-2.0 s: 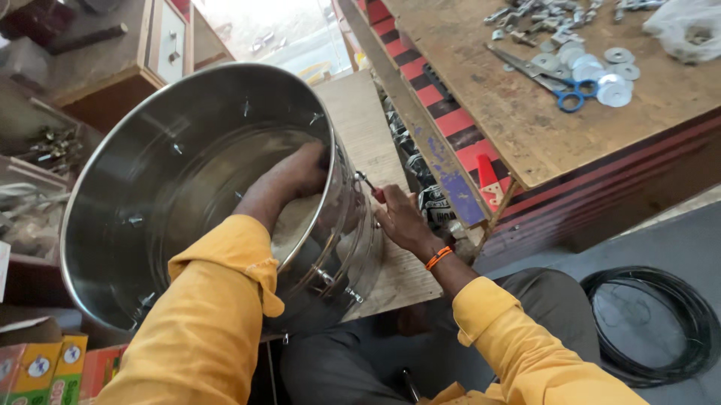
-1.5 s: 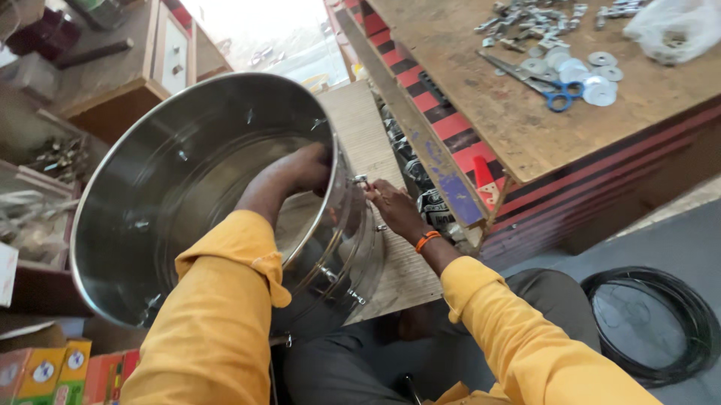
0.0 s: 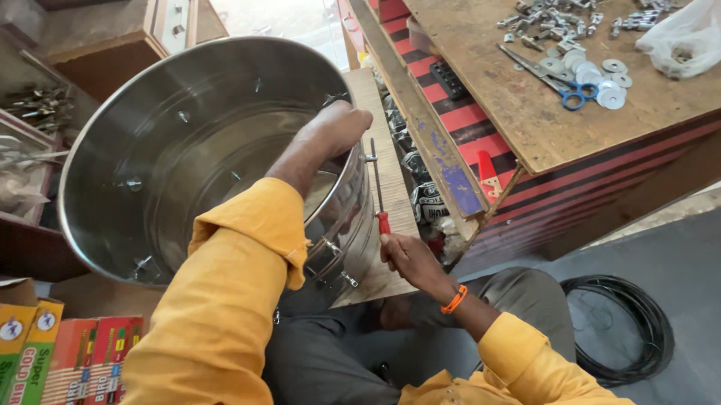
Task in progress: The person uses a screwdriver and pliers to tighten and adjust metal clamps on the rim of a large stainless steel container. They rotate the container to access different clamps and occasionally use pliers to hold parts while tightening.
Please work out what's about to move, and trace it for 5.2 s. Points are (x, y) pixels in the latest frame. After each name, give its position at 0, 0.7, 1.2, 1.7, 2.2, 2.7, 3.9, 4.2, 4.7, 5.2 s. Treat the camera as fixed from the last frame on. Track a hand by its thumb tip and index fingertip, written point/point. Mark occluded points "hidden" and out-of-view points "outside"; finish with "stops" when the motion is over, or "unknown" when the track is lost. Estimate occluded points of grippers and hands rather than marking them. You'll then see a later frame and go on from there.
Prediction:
large stainless steel cylindrical container: (220, 174) (208, 173) (204, 173) (202, 174) (200, 182) (209, 180) (206, 177) (204, 180) (229, 178) (234, 180)
red-handled screwdriver: (380, 202) (382, 207) (373, 204) (374, 178) (369, 179) (365, 113) (367, 90) (429, 55) (523, 269) (509, 254)
left hand: (364, 120)/(355, 129) (366, 97)/(354, 125) (354, 82)/(347, 116) (338, 77)/(337, 104) (342, 85)/(346, 100) (345, 93)/(349, 101) (365, 108)/(349, 109) (361, 110)/(348, 108) (324, 168)/(298, 160) (218, 280)/(187, 270)
right hand: (383, 237)/(386, 261) (383, 255)/(400, 244) (355, 232)/(367, 227) (349, 166)/(362, 162) (348, 148)/(361, 159) (346, 52)/(359, 79) (338, 26)/(358, 42) outside (555, 237)/(569, 221) (526, 241)/(534, 222)

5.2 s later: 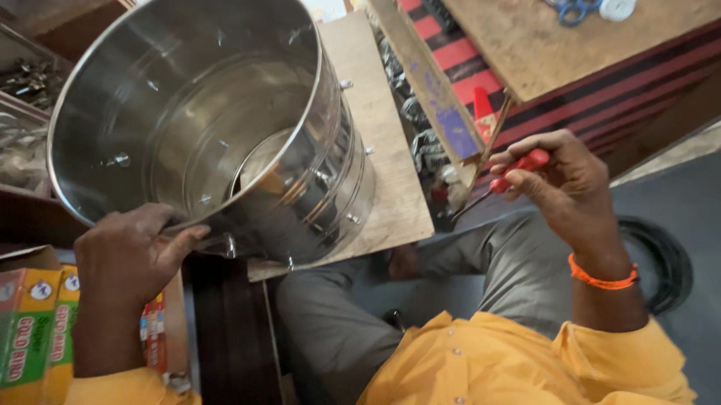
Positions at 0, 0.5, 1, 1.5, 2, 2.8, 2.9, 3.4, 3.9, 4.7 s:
large stainless steel cylindrical container: (208, 129) (213, 140) (210, 134) (193, 127) (191, 120) (200, 109) (200, 113) (192, 118) stops
red-handled screwdriver: (496, 186) (472, 151) (376, 66) (342, 53) (345, 47) (353, 81) (358, 97) (359, 138) (361, 144) (319, 21)
left hand: (203, 230)/(174, 222) (288, 160)/(253, 187) (301, 76)/(296, 69) (317, 84)/(313, 80) (322, 89)/(313, 85) (325, 98)/(320, 93) stops
right hand: (514, 170)/(521, 148) (491, 142)/(499, 123) (390, 60)/(406, 40) (341, 48)/(352, 29) (343, 3)/(342, 23) (353, 84)/(350, 73) (355, 103)/(357, 96) (360, 175)/(368, 157) (363, 177)/(370, 161) (312, 20)/outside

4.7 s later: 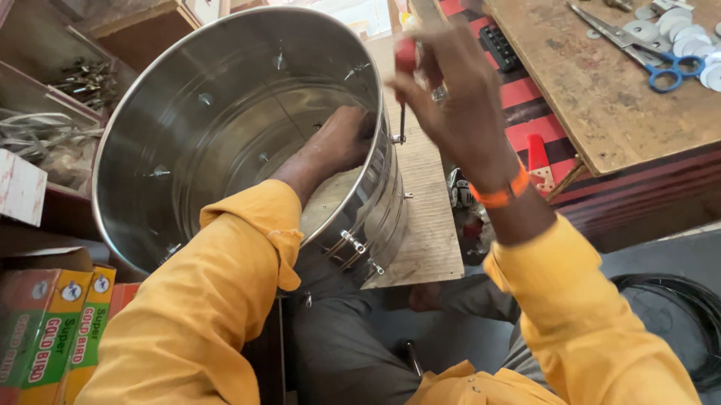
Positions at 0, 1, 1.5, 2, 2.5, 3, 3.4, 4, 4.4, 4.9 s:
large stainless steel cylindrical container: (248, 152) (251, 145) (240, 148) (255, 151) (264, 174) (256, 176) (248, 168) (240, 163) (266, 135) (268, 147)
red-handled screwdriver: (403, 84) (412, 167) (412, 198) (408, 73) (404, 143) (402, 185) (405, 204) (404, 95) (400, 70) (402, 125)
left hand: (384, 140)/(380, 132) (378, 140)/(374, 132) (379, 137)/(375, 129) (381, 135)/(376, 127) (365, 144)/(371, 131) (360, 148)/(370, 129) (373, 138)/(371, 126) (374, 138)/(368, 131) (375, 138)/(367, 130) (367, 155)/(367, 139)
right hand: (395, 81)/(416, 48) (418, 190)/(420, 177) (400, 266)/(404, 237) (397, 54)/(413, 54) (410, 78)/(402, 89) (403, 205)/(397, 210) (396, 268)/(408, 259) (413, 72)/(422, 68) (393, 24)/(398, 19) (415, 106)/(406, 109)

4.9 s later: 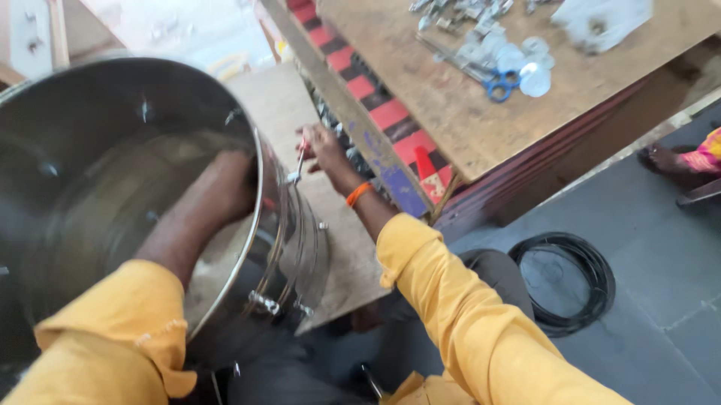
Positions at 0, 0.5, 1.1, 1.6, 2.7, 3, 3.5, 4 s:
large stainless steel cylindrical container: (146, 219) (137, 216) (138, 216) (123, 242) (120, 238) (115, 243) (127, 219) (117, 189)
red-handled screwdriver: (302, 155) (297, 177) (307, 199) (316, 225) (298, 153) (306, 196) (345, 254) (458, 88)
left hand: (268, 199)/(264, 183) (266, 199)/(255, 190) (270, 200)/(257, 190) (270, 191)/(266, 182) (274, 188)/(270, 176) (268, 190)/(272, 175) (265, 181)/(260, 172) (331, 205)/(318, 195)
right hand: (309, 136)/(302, 139) (298, 183)/(297, 174) (323, 230)/(329, 218) (321, 261)/(323, 239) (290, 129)/(284, 131) (307, 211)/(306, 203) (350, 279)/(352, 265) (468, 162)/(469, 131)

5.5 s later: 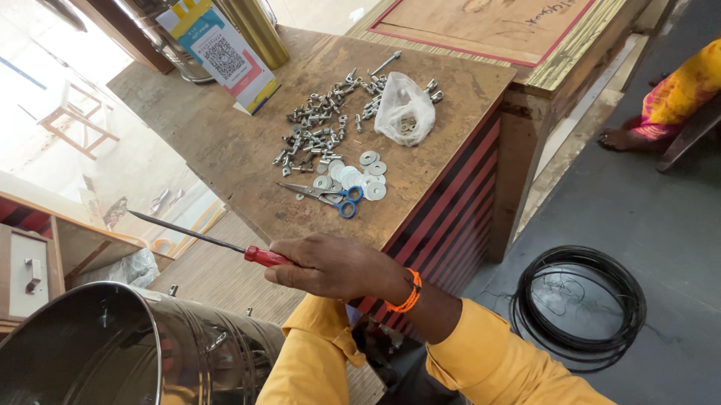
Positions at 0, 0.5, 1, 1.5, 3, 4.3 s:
red-handled screwdriver: (225, 244) (243, 232) (286, 193) outside (303, 244) hidden
red-handled pliers: hidden hidden (279, 403) outside (105, 390) (211, 368)
left hand: (307, 236)/(318, 225) (304, 229)/(302, 229) outside/(289, 384) outside outside/(116, 372) outside/(203, 367)
right hand: (270, 276)/(289, 271) (289, 264)/(283, 251) (311, 216)/(325, 223) outside (313, 283)/(318, 290) (393, 303)/(390, 295)

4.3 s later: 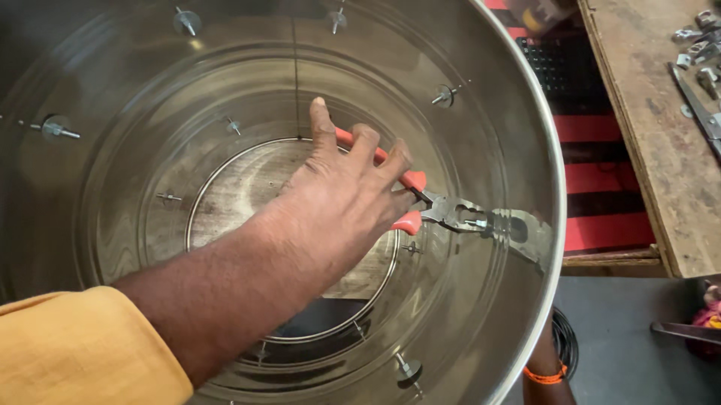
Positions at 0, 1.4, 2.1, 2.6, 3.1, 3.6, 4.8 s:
red-handled screwdriver: hidden (549, 319) (585, 347) outside outside (631, 139) (460, 204)
red-handled pliers: (411, 197) (372, 197) (406, 182) (426, 187) (423, 184) (421, 176) (420, 175)
left hand: (344, 237)/(396, 182) (354, 216)/(359, 168) (407, 195)/(405, 139) (410, 198)/(410, 163) (406, 195)/(409, 160) (411, 186)/(410, 149) (424, 193)/(411, 153)
right hand: (499, 275)/(496, 263) (552, 344)/(548, 341) (600, 380)/(607, 357) outside outside (659, 102)/(654, 83) (471, 224)/(452, 218)

